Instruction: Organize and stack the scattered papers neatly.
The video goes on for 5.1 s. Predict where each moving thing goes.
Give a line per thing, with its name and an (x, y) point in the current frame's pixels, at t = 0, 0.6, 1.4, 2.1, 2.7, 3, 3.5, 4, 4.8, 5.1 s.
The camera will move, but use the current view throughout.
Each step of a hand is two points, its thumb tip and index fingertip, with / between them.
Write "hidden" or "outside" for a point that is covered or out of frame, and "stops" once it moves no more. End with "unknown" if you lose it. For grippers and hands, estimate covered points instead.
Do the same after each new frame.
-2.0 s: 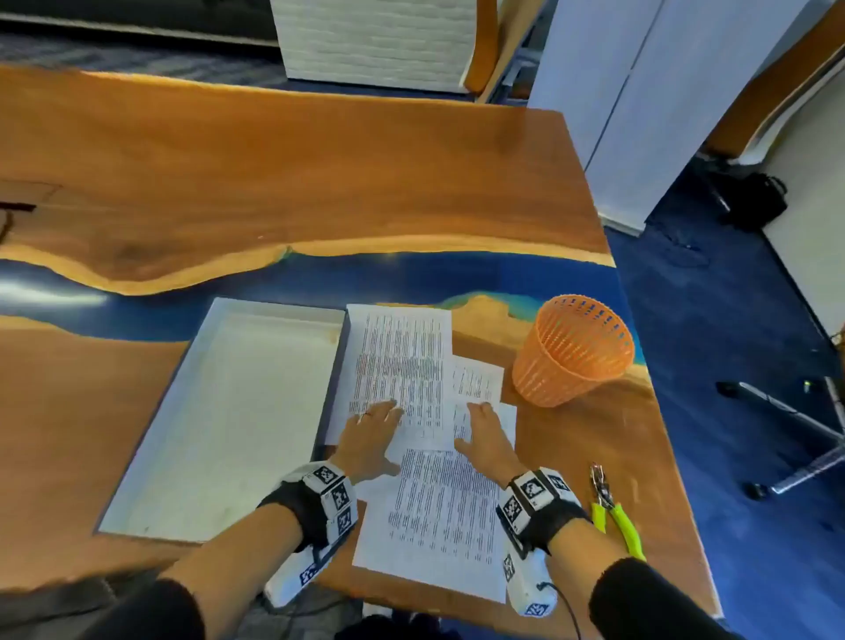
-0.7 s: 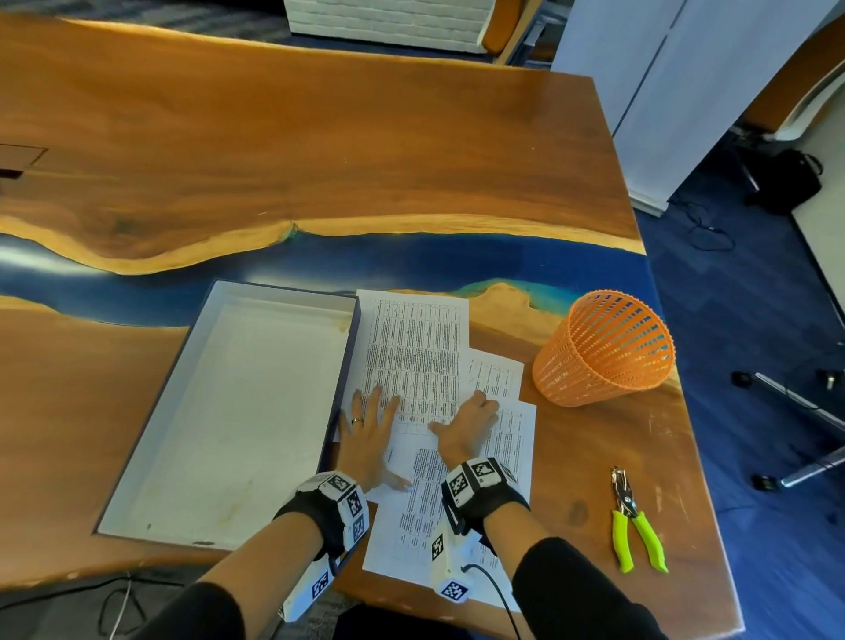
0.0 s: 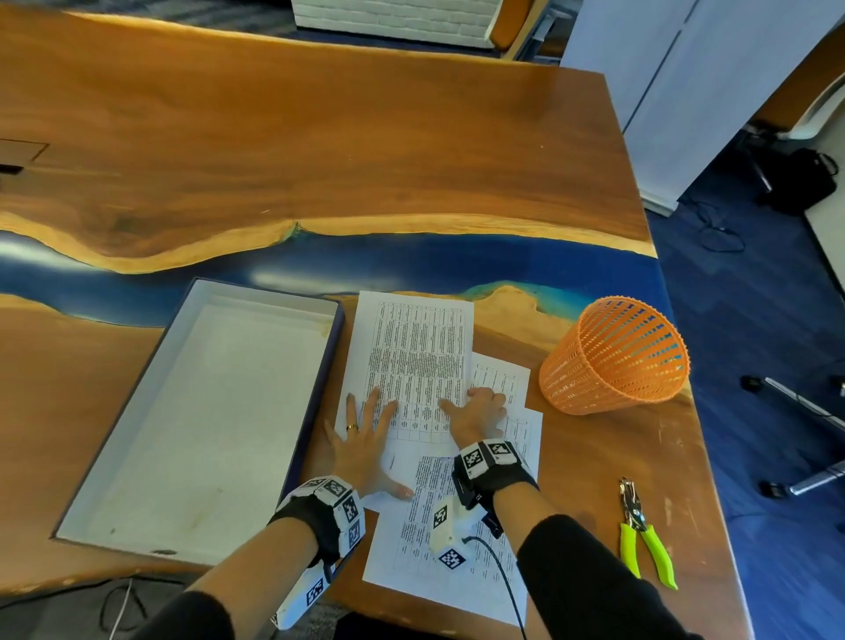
printed paper sheet: (411, 366) (423, 360) (387, 342) (381, 343) (385, 335) (347, 444) hidden hidden hidden hidden
printed paper sheet: (442, 508) (442, 508) (442, 508) (454, 502) (447, 496) (438, 406) (430, 388) (435, 361) (442, 327) (414, 329)
left hand: (415, 497)/(391, 401) (405, 420)/(370, 371) (342, 335)/(338, 315) (335, 334)/(330, 316) (338, 334)/(338, 313) (376, 356)/(388, 338) (385, 358)/(394, 344) (374, 337)/(380, 315) (382, 329)/(384, 305) (356, 328)/(350, 300)
right hand: (440, 399)/(471, 396) (475, 382)/(475, 364) (480, 439)/(501, 391) (493, 445)/(494, 399) (482, 400)/(491, 402) (471, 327)/(475, 331) (472, 304)/(474, 310) (482, 347)/(491, 320) (488, 345)/(489, 321) (495, 372)/(501, 349)

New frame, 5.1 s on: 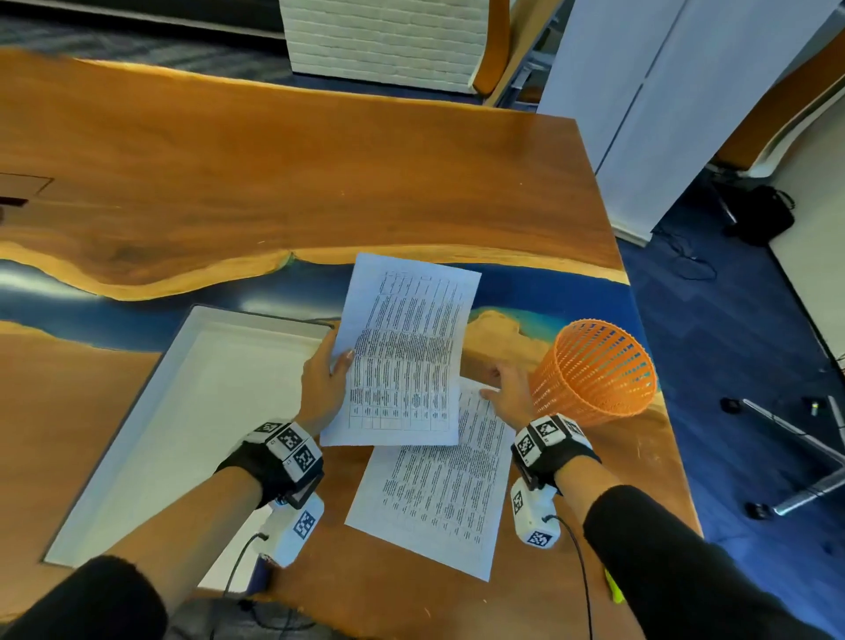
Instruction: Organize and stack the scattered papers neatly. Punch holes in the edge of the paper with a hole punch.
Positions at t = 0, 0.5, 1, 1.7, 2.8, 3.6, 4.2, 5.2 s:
printed paper sheet: (403, 350) (409, 355) (403, 346) (415, 297) hidden hidden hidden hidden
printed paper sheet: (436, 472) (435, 473) (430, 470) (412, 417) (422, 356) (435, 386) (451, 392) (461, 440)
green-handled hole punch: (613, 583) (613, 583) (613, 583) (613, 583) (613, 583) (613, 583) (613, 583) (626, 555)
left hand: (348, 349)/(343, 323) (359, 358)/(362, 339) (351, 349)/(348, 328) (368, 355)/(371, 333) (366, 349)/(368, 322) (379, 370)/(376, 341) (401, 390)/(404, 369) (421, 434)/(422, 413)
right hand: (480, 391)/(486, 369) (474, 410)/(490, 377) (477, 408)/(479, 390) (451, 356)/(462, 355) (482, 349)/(492, 324) (492, 375)/(492, 351) (505, 391)/(504, 373) (593, 563)/(641, 539)

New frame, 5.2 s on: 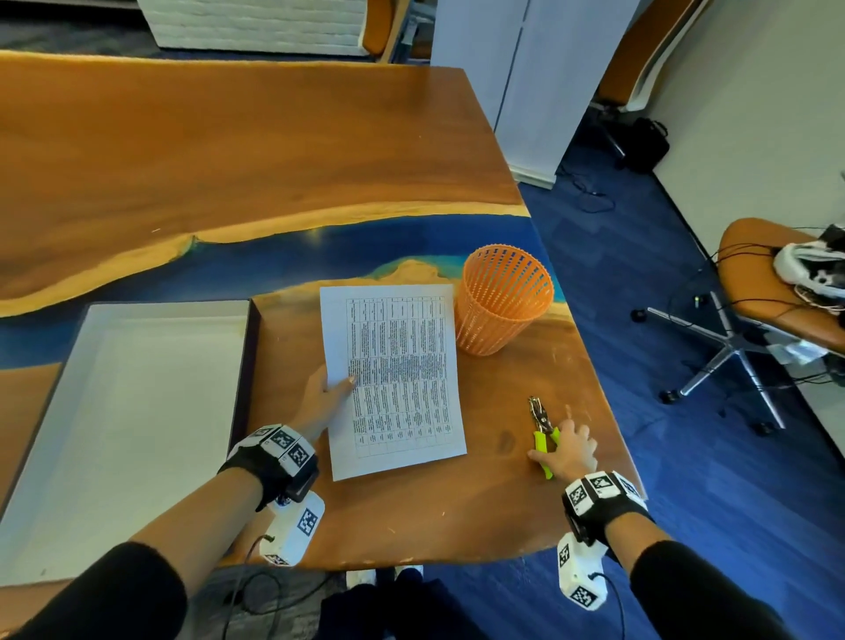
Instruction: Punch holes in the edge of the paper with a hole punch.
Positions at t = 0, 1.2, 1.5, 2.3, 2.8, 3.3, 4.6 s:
printed paper sheet: (393, 375) (339, 268) (340, 266) (349, 281) (360, 300) (373, 319) (367, 311)
green-handled hole punch: (544, 433) (338, 439) (344, 445) (342, 446) (349, 450) (361, 450) (362, 449)
left hand: (356, 379)/(355, 363) (299, 289)/(292, 270) (297, 288)/(291, 269) (309, 301)/(303, 284) (321, 317)/(316, 304) (336, 334)/(333, 319) (331, 328)/(328, 317)
right hand: (528, 454)/(563, 426) (348, 455)/(344, 445) (352, 463)/(350, 453) (351, 463)/(351, 453) (362, 476)/(368, 469) (370, 488)/(376, 477) (373, 484)/(371, 469)

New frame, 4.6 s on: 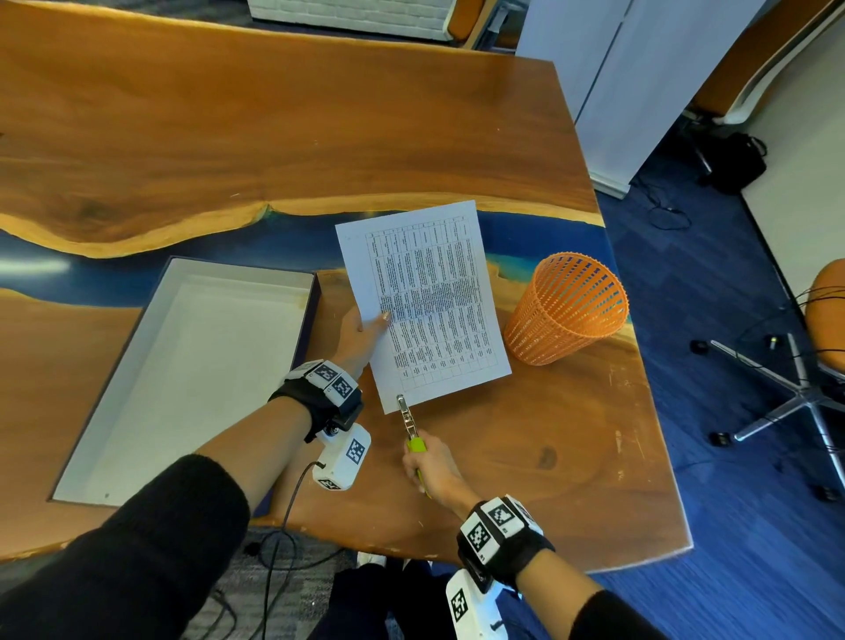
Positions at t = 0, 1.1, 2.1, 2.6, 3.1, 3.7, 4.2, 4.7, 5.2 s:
printed paper sheet: (426, 302) (414, 305) (409, 297) (412, 300) (407, 297) (411, 296) (416, 304) stops
green-handled hole punch: (416, 442) (413, 453) (440, 445) (440, 441) (442, 438) (441, 441) (438, 436) stops
left hand: (389, 314)/(387, 302) (376, 316)/(374, 306) (373, 314)/(368, 300) (375, 315)/(370, 300) (370, 312)/(367, 298) (374, 312)/(371, 298) (379, 317)/(375, 304) stops
right hand: (411, 475)/(411, 460) (407, 477)/(409, 411) (430, 474)/(423, 453) (430, 467)/(423, 447) (431, 467)/(424, 446) (431, 469)/(425, 450) (431, 467)/(427, 447) stops

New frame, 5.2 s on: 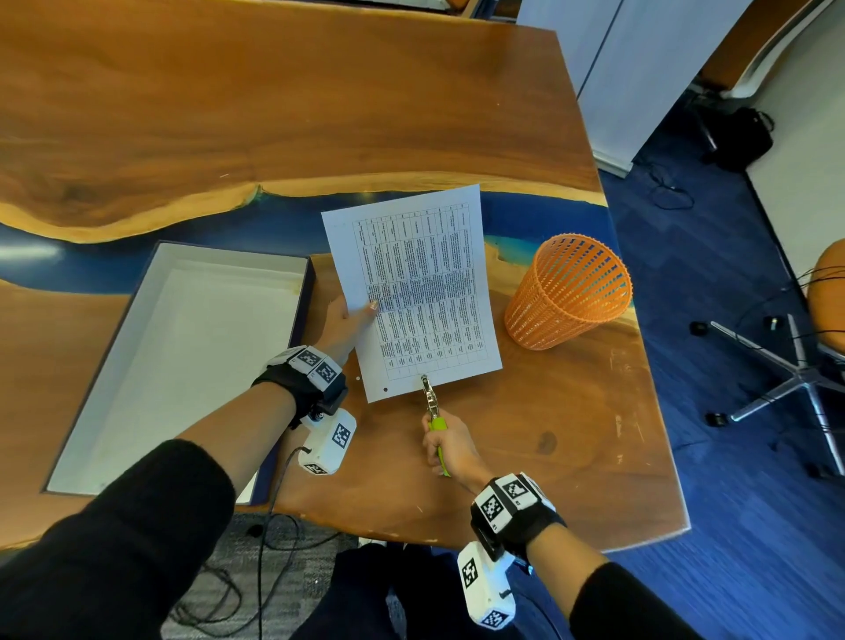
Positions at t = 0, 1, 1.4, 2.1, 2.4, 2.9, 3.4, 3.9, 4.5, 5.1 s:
printed paper sheet: (416, 290) (417, 291) (412, 292) (409, 289) (405, 286) (398, 288) stops
green-handled hole punch: (437, 422) (442, 425) (441, 421) (440, 422) (443, 419) (463, 408) (473, 409) stops
left hand: (380, 304)/(376, 289) (380, 305)/(376, 291) (375, 306)/(371, 291) (373, 306)/(368, 293) (368, 306)/(364, 293) stops
right hand: (433, 456)/(432, 435) (435, 459)/(431, 436) (429, 443)/(437, 383) (427, 445)/(424, 382) (430, 441)/(424, 376) (451, 432)/(460, 387) (464, 437)/(463, 416) (470, 442)/(470, 419) (468, 445)/(469, 421) (463, 440)/(461, 417)

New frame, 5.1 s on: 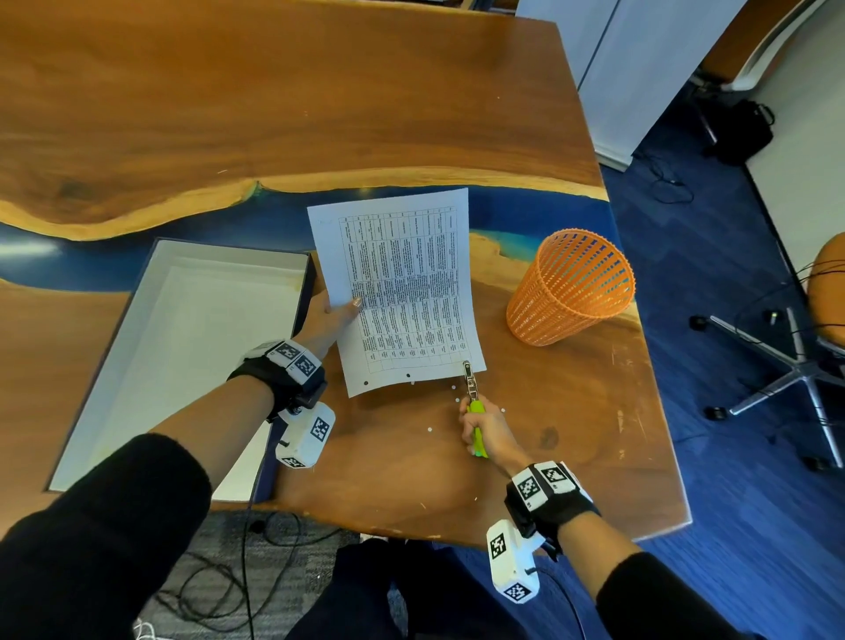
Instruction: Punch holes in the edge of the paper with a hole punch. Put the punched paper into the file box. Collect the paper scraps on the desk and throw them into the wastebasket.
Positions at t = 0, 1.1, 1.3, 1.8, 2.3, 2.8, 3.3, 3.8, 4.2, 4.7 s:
printed paper sheet: (400, 290) (394, 288) (388, 287) (389, 293) (344, 297) (222, 352) (212, 370) (213, 361) stops
green-handled hole punch: (475, 406) (500, 405) (546, 409) (580, 416) (577, 428) stops
left hand: (363, 301)/(360, 288) (358, 301)/(356, 284) (352, 298)/(350, 282) (351, 306)/(350, 292) (303, 310)/(304, 296) (157, 343)/(161, 330) (153, 364)/(148, 348) (308, 311)/(315, 294) (449, 436)/(451, 366) (434, 457)/(454, 361)
right hand: (466, 437)/(463, 413) (483, 425)/(480, 387) (532, 414)/(546, 395) (558, 428)/(592, 426) (403, 278)/(404, 264) (281, 349)/(279, 338) (266, 355)/(268, 346) (390, 332)/(384, 331) (503, 404)/(501, 396) (506, 415)/(504, 409)

